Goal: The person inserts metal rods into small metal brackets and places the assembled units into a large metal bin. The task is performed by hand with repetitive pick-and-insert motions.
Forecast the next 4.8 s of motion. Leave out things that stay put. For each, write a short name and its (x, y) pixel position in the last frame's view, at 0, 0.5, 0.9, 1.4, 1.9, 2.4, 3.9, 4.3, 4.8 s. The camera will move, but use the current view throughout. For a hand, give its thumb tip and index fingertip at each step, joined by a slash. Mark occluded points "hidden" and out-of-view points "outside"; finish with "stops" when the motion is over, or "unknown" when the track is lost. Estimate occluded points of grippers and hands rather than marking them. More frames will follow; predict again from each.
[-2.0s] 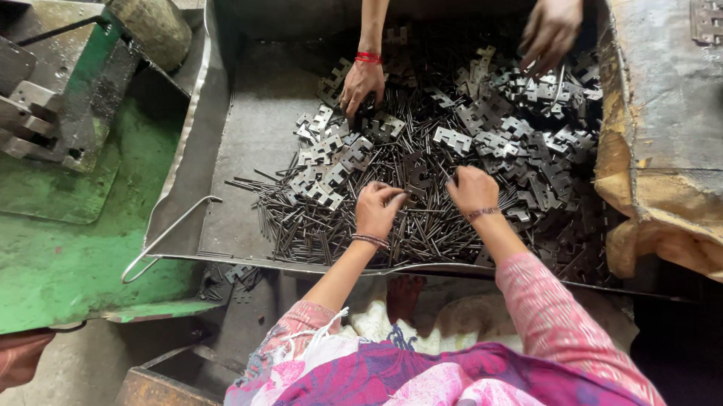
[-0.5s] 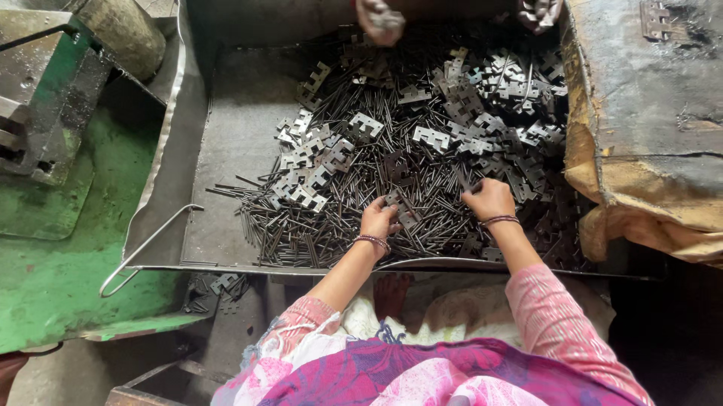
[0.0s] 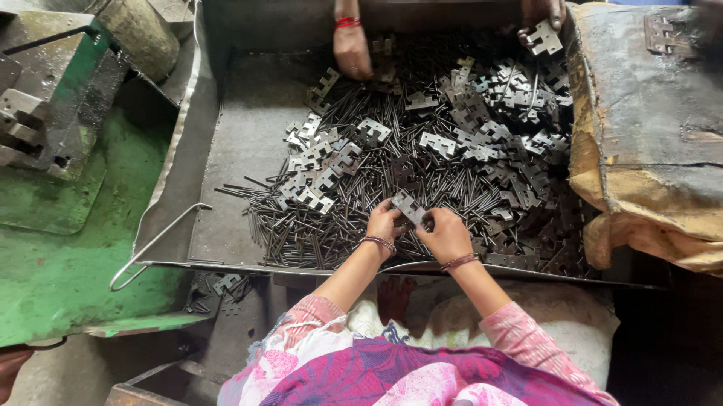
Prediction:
notched metal bracket: (408, 208) (404, 204) (528, 147) hidden hidden hidden hidden hidden hidden
notched metal bracket: (426, 222) (412, 213) (530, 151) hidden hidden hidden hidden hidden hidden
notched metal bracket: hidden hidden hidden (342, 158) (357, 178) (400, 170) (403, 218) stops
left hand: (398, 210)/(403, 199) (405, 209)/(407, 200) (360, 188)/(362, 174) (344, 170)/(336, 151) (357, 191)/(367, 178) (402, 200)/(402, 200) (410, 217)/(410, 209) (408, 213)/(407, 204) (403, 211)/(406, 203)
right hand: (420, 226)/(429, 219) (411, 224)/(416, 195) (534, 169)/(533, 149) (586, 57)/(595, 35) (605, 114)/(608, 89) (477, 232)/(479, 210) (497, 196)/(498, 193) (446, 208)/(441, 194) (462, 197)/(460, 188)

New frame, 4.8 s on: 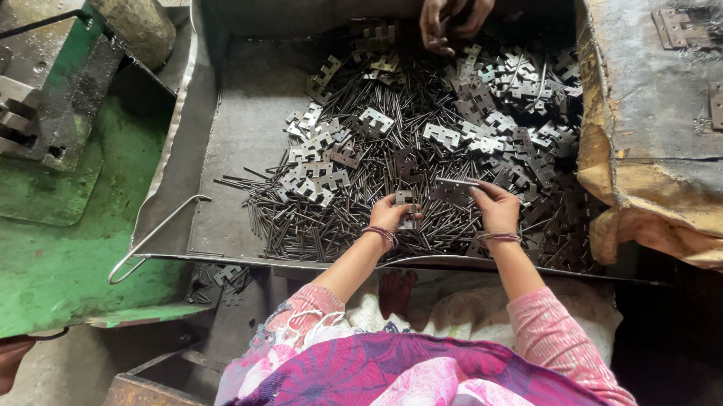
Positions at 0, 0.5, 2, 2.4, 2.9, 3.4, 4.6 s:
notched metal bracket: (406, 209) (404, 207) (407, 193) (427, 197) hidden hidden hidden
notched metal bracket: hidden hidden hidden hidden (320, 161) (383, 182) (420, 203)
left hand: (408, 205)/(411, 197) (408, 206)/(411, 198) (402, 194)/(411, 186) (422, 202)/(426, 189) (329, 180)/(330, 172) (377, 185)/(385, 175) (416, 215)/(414, 205)
right hand: (469, 191)/(468, 182) (484, 183)/(482, 175) (414, 211)/(421, 185) (431, 211)/(435, 185) unknown

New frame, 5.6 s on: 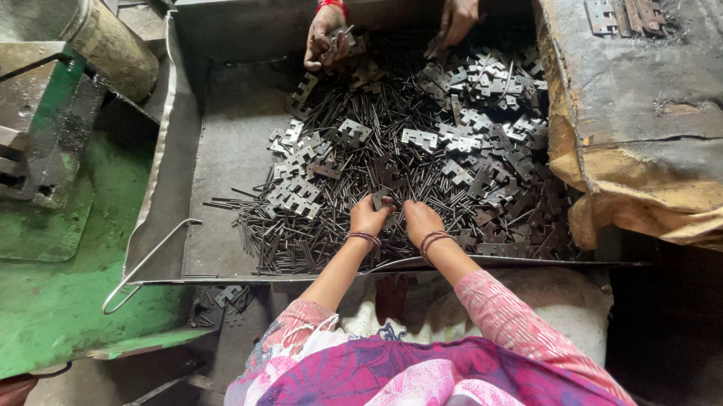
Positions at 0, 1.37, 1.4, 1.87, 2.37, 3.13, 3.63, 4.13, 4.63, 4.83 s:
notched metal bracket: (382, 200) (389, 212) (389, 211) (398, 218) (397, 216) (478, 164) hidden hidden hidden hidden
notched metal bracket: hidden hidden hidden hidden hidden hidden (322, 154) (370, 172) (384, 182) (390, 186)
left hand: (390, 206)/(389, 198) (387, 211)/(389, 197) (387, 211)/(388, 196) (390, 201)/(401, 207) (395, 208)/(400, 205) (383, 198)/(389, 188) (323, 174)/(328, 160) (367, 174)/(365, 166) (426, 181)/(424, 177) (426, 184)/(423, 179)
right hand: (413, 213)/(412, 207) (457, 207)/(472, 208) (456, 208)/(471, 210) (406, 206)/(403, 204) (402, 205)/(405, 190) (484, 182)/(483, 157) unknown

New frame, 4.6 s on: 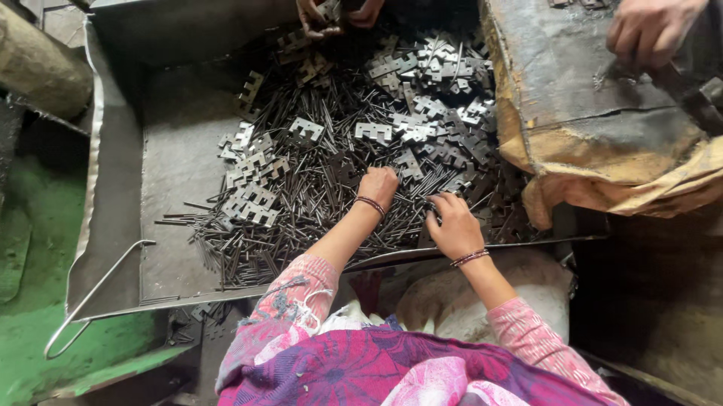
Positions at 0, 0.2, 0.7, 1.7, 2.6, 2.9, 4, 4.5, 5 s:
notched metal bracket: (339, 186) (345, 189) (361, 197) (359, 216) (352, 212) (348, 214) (348, 208) (561, 87) hidden
notched metal bracket: (408, 165) (408, 165) (408, 165) (408, 165) (417, 167) (381, 192) (354, 213) (565, 92) hidden
dark notched metal bracket: (339, 170) (339, 170) (339, 170) (339, 170) (339, 170) (339, 170) (339, 170) (339, 170) (366, 177)
left hand: (385, 177)/(383, 174) (385, 180)/(382, 176) (363, 205)/(363, 198) (364, 219)/(368, 213) (351, 210)/(354, 200) (350, 206)/(351, 200) (353, 208)/(352, 200) (338, 176)/(324, 161) (363, 175)/(355, 167)
right hand: (431, 212)/(431, 197) (429, 212)/(430, 199) (426, 213)/(426, 204) (370, 206)/(370, 201) (417, 174)/(424, 162) (385, 202)/(385, 189) (353, 228)/(356, 196) (568, 116)/(563, 99) (620, 92)/(615, 84)

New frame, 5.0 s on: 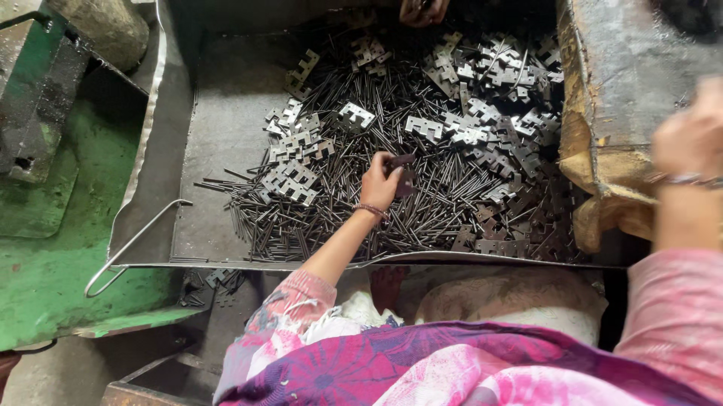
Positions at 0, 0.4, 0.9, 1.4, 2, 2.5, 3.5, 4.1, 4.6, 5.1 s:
dark notched metal bracket: (402, 173) (397, 211) (391, 204) (395, 209) (394, 211) (394, 211) (393, 203) stops
notched metal bracket: hidden hidden hidden hidden (473, 151) (440, 187) (400, 210) stops
left hand: (399, 170)/(392, 161) (396, 210)/(393, 196) (394, 209)/(394, 197) (392, 209)/(392, 195) (391, 210)/(392, 197) (392, 204)/(396, 198) (399, 201)/(400, 195) (389, 197)/(397, 194) (389, 195)/(398, 194) (398, 200)/(397, 194)
right hand: (684, 122)/(680, 113) (433, 204)/(429, 199) (402, 209)/(407, 203) (478, 164)/(480, 158) (463, 158)/(475, 153) (450, 199)/(454, 189) (396, 223)/(405, 198) (401, 219)/(406, 195) (400, 222)/(399, 210) (398, 223)/(405, 196)

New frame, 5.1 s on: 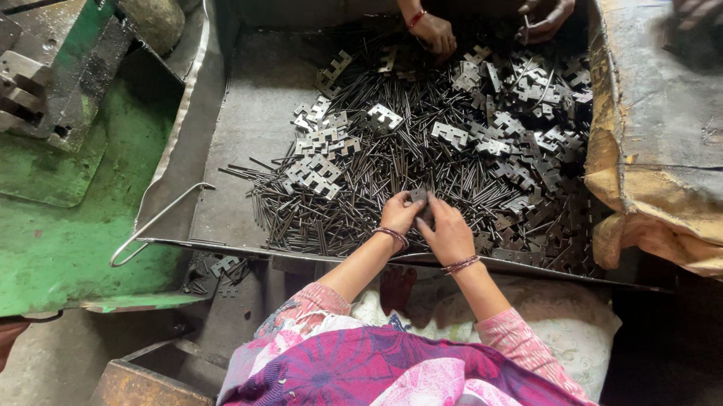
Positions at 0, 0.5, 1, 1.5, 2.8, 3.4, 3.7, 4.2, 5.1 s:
dark notched metal bracket: (419, 203) (491, 174) hidden hidden hidden hidden hidden hidden hidden
notched metal bracket: (424, 209) (495, 177) hidden hidden hidden hidden hidden hidden hidden
notched metal bracket: hidden hidden (323, 167) hidden (411, 206) (410, 207) (408, 199) (414, 200) (399, 200)
thin metal rod: hidden hidden hidden hidden (465, 219) (421, 222) hidden hidden hidden
left hand: (422, 202)/(420, 197) (402, 187)/(406, 180) (323, 171)/(329, 165) (379, 200)/(392, 199) (419, 197)/(417, 194) (418, 200)/(416, 199) (413, 201)/(410, 194) (417, 204)/(418, 193) (411, 209)/(405, 199)
right hand: (423, 222)/(432, 197) (491, 187)/(496, 164) unknown

